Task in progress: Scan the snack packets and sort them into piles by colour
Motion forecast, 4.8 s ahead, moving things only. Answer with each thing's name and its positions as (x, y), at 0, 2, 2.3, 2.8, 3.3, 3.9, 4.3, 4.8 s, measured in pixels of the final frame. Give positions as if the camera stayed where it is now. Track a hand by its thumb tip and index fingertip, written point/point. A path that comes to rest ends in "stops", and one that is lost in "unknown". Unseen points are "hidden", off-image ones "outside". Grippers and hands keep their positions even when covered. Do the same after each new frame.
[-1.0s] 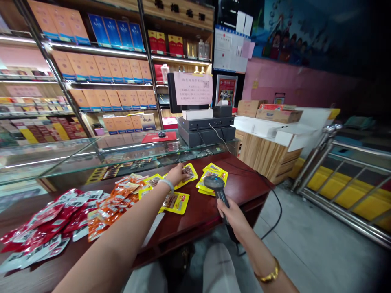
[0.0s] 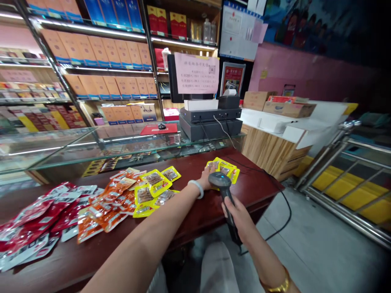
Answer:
handheld barcode scanner: (225, 193) (221, 200) (217, 203) (214, 206) (217, 203) (224, 201) (220, 202) (223, 195)
yellow snack packet: (155, 181) (209, 170) (209, 171) (209, 171) (209, 171) hidden hidden hidden
yellow snack packet: (165, 198) (165, 198) (165, 198) (176, 192) (200, 175) (204, 171) (204, 171) hidden
yellow snack packet: (170, 174) (170, 174) (170, 174) (170, 174) (170, 174) (172, 177) (179, 169) (196, 180)
right hand: (224, 196)/(222, 200) (221, 204)/(217, 203) (218, 206)/(213, 205) (217, 209)/(211, 207) (218, 207)/(213, 202) (226, 205)/(221, 201) (221, 204)/(216, 203) (223, 197)/(217, 196)

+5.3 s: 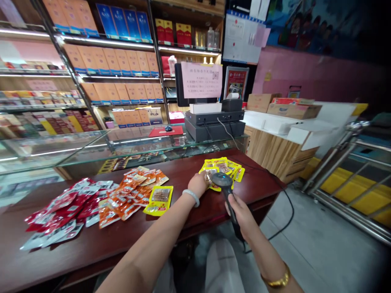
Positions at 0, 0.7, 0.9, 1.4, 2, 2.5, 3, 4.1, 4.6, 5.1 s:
handheld barcode scanner: (227, 192) (213, 203) (215, 204) (222, 199) (224, 187) (226, 185) (203, 190) (192, 199) (189, 195) (186, 191)
yellow snack packet: (159, 199) (164, 202) (181, 194) (197, 179) (203, 175) (212, 166) hidden hidden hidden hidden
orange snack packet: hidden hidden hidden hidden (157, 179) (157, 179) (157, 179) (175, 182) (174, 178) (173, 175)
left hand: (209, 183)/(205, 173) (172, 199)/(163, 195) (184, 192)/(177, 188) (192, 181)/(188, 175) (199, 179)/(196, 172) (212, 170)/(204, 164) (184, 178)/(181, 173) (174, 186)/(179, 175) (175, 179)/(173, 174) (175, 176)/(174, 173)
right hand: (229, 194)/(223, 195) (214, 207)/(210, 202) (216, 207)/(212, 202) (224, 202)/(219, 199) (225, 190)/(222, 195) (227, 188)/(222, 191) (205, 192)/(203, 198) (192, 202)/(192, 208) (188, 197)/(189, 205) (185, 193)/(185, 197)

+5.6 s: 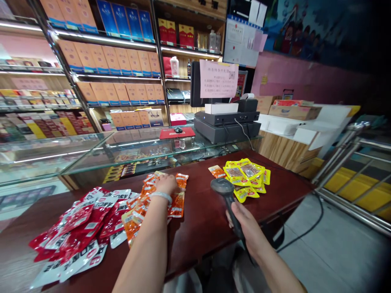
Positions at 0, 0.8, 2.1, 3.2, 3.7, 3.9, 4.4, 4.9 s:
handheld barcode scanner: (229, 199) (226, 202) (225, 203) (231, 197) (233, 206) (235, 211) (240, 230) (246, 224)
orange snack packet: (180, 181) (202, 174) (208, 175) stops
orange snack packet: hidden hidden (185, 178) (224, 190) stops
left hand: (180, 190)/(174, 181) (200, 172)/(199, 177) (185, 171)/(183, 176) (207, 169)/(208, 170) outside unknown
right hand: (232, 202)/(229, 209) (231, 203)/(227, 215) (230, 205)/(226, 217) (237, 200)/(231, 212) unknown

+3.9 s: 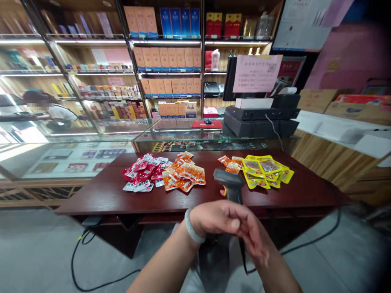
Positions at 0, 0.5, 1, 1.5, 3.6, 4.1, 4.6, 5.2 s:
handheld barcode scanner: (236, 181) (233, 187) (237, 182) (256, 182) (188, 208) (197, 209) (243, 192) (244, 197)
left hand: (238, 234)/(256, 248) (209, 247)/(235, 253) (237, 252)/(248, 257) (279, 269)/(264, 264) unknown

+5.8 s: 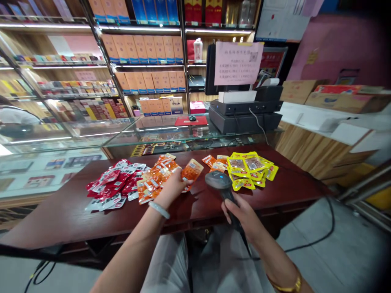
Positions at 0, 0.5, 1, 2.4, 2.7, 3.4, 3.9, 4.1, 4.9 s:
handheld barcode scanner: (226, 193) (231, 186) (221, 195) (222, 202) (226, 198) (226, 196) (215, 204) (213, 209) (212, 206)
orange snack packet: (192, 171) (212, 173) (217, 168) hidden hidden hidden hidden hidden hidden
orange snack packet: hidden hidden (171, 180) (224, 176) hidden hidden hidden hidden hidden
orange snack packet: hidden hidden (183, 185) (188, 180) (200, 182) (215, 176) stops
orange snack packet: hidden hidden hidden hidden (162, 196) (162, 196) (169, 206) (170, 203) (188, 191)
left hand: (189, 181)/(184, 175) (214, 181)/(207, 171) (176, 182)/(165, 178) (188, 190)/(183, 170) (200, 191)/(196, 172) (201, 184)/(197, 169) (177, 219)/(179, 207) (173, 212)/(167, 197) (185, 200)/(181, 195)
right hand: (225, 199)/(225, 203) (228, 192)/(228, 195) (219, 200)/(220, 203) (219, 208)/(219, 208) (224, 203)/(223, 208) (224, 200)/(224, 206) (213, 211)/(212, 214) (211, 214)/(210, 214) (212, 210)/(210, 214)

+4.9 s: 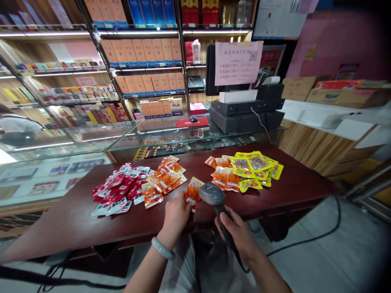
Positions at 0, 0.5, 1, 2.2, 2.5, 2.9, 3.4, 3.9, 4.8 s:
handheld barcode scanner: (219, 208) (226, 203) (219, 205) (231, 194) (231, 196) (219, 199) (217, 187) (211, 185) (216, 195)
orange snack packet: (194, 193) (205, 172) (205, 172) (205, 172) (205, 172) (205, 172) hidden hidden hidden
orange snack packet: (176, 180) (179, 177) (184, 181) (209, 193) stops
orange snack packet: hidden hidden hidden (193, 165) (182, 170) (174, 178) (194, 176) (203, 170) (203, 170)
orange snack packet: hidden hidden hidden hidden hidden hidden (174, 168) (176, 171) (188, 181)
left hand: (191, 202)/(186, 197) (185, 176)/(177, 167) (180, 185)/(172, 179) (197, 170)/(191, 169) (195, 172)/(189, 165) (176, 187)/(167, 181) (197, 182)/(191, 176) (189, 182)/(187, 173) (191, 183)/(183, 178)
right hand: (220, 212)/(217, 216) (227, 208)/(224, 212) (220, 210)/(218, 214) (233, 198)/(231, 204) (232, 199)/(229, 205) (220, 201)/(219, 208) (218, 188)/(216, 194) (210, 187)/(211, 193) (217, 197)/(216, 204)

